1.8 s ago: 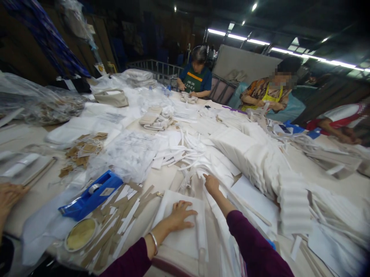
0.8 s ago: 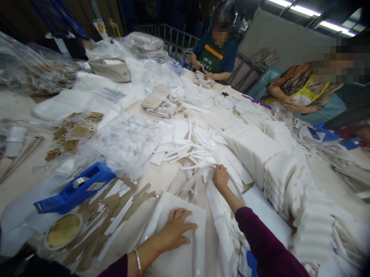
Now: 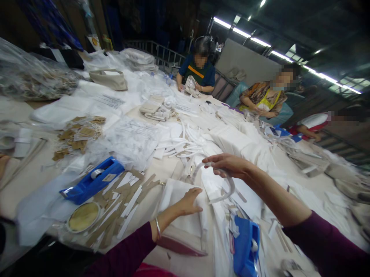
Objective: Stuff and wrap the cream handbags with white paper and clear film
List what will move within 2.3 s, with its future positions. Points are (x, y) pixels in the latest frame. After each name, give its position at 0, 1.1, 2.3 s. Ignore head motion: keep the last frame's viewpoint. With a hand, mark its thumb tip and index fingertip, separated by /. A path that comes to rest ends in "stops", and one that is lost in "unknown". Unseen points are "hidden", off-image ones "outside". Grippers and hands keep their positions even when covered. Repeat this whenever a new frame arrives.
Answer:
film-wrapped cream bag strap: (224, 182) (226, 220) (223, 213)
left hand: (203, 213)/(204, 192) (233, 223)/(234, 220) (228, 237)/(227, 229)
right hand: (211, 168)/(205, 163) (225, 259)/(211, 247) (223, 231)/(214, 227)

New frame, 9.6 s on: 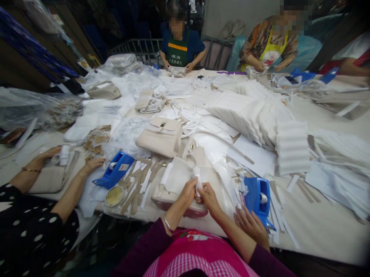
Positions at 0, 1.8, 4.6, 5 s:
tan and white paper strip: hidden (283, 201) (230, 183) (216, 193)
right hand: (199, 187)/(201, 188) (291, 220)/(295, 224) (260, 213)/(251, 217) (216, 195)/(219, 193)

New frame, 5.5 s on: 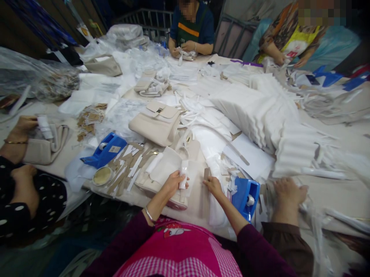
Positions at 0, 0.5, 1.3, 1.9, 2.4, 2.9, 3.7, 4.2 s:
film-wrapped cream bag strap: (184, 175) (183, 175) (182, 175) (182, 177) (182, 177) (180, 180) (179, 178) (177, 183)
tan and white paper strip: (206, 182) (208, 182) (188, 175) (188, 176) (193, 177) (192, 179) (188, 178) (176, 176)
left hand: (188, 176)/(186, 175) (187, 176)/(185, 176) (185, 176)/(182, 176) (184, 177)/(184, 180) (185, 177)/(185, 181) (184, 177)/(183, 181) stops
right hand: (205, 182)/(206, 185) (207, 176)/(208, 176) (187, 177)/(188, 178) (189, 178)/(192, 180) (202, 179)/(202, 185) (205, 175)/(204, 179) (193, 179)/(189, 179) (180, 174)/(179, 177)

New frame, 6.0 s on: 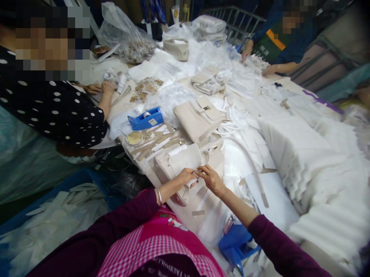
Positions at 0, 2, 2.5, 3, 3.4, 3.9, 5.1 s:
film-wrapped cream bag strap: (193, 178) (203, 178) (199, 175) (197, 171) stops
piece of clear tape: hidden (243, 269) (214, 190) (198, 172) (198, 174) hidden hidden
left hand: (198, 178)/(199, 180) (206, 180)/(200, 176) (202, 177)/(195, 169) (200, 175)/(197, 170) stops
right hand: (203, 176)/(193, 173) (239, 276)/outside (210, 202)/(208, 206) (201, 175)/(199, 177) (201, 176)/(200, 179) (204, 181)/(206, 173) (206, 180)/(209, 174)

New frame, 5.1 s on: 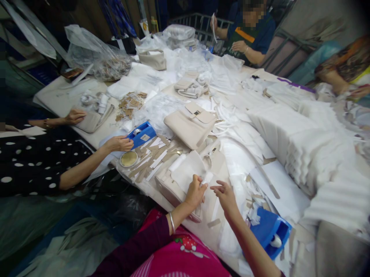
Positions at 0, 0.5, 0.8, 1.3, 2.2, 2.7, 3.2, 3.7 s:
left hand: (207, 183)/(201, 182) (205, 184)/(204, 184) (201, 183)/(203, 186) (202, 181)/(202, 179) (163, 160)/(167, 161) (172, 165)/(173, 168) (166, 162)/(167, 163) (185, 173)/(190, 169)
right hand: (215, 188)/(216, 181) (207, 183)/(212, 179) (205, 185)/(208, 180) (204, 183)/(209, 175) (223, 219)/(221, 212) (217, 215)/(219, 215) (216, 216)/(215, 213) (218, 219)/(216, 215)

